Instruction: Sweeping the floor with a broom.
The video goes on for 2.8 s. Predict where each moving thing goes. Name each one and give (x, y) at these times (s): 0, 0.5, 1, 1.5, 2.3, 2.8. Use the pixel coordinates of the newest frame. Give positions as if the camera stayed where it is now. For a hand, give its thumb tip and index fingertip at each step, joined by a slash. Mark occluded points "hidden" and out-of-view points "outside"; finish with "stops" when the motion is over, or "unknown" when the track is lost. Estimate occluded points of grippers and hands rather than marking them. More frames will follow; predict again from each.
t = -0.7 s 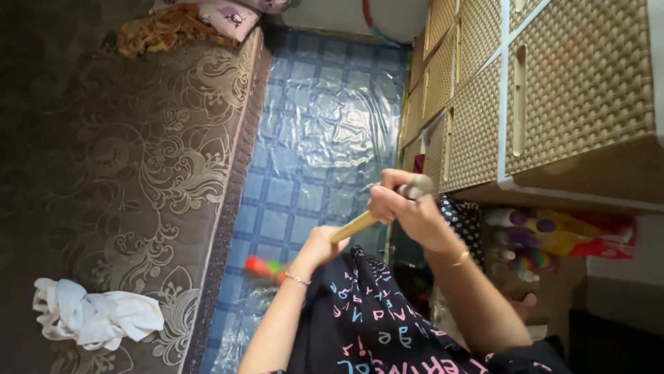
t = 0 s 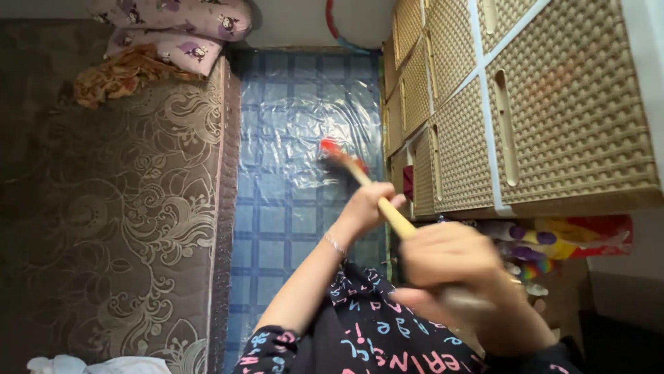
broom with red head and wooden handle: (386, 207) (356, 193) (340, 162) (358, 65) (338, 108) (369, 28)
left hand: (402, 200)/(387, 201) (364, 200)/(356, 203) (348, 182)/(345, 184) (376, 79)/(367, 88) (344, 135)/(342, 137) (386, 46)/(378, 57)
right hand: (396, 296)/(437, 291) (397, 157)/(417, 177) (386, 67)/(389, 80) (341, 73)/(371, 61) (358, 12)/(377, 18) (356, 17)/(384, 3)

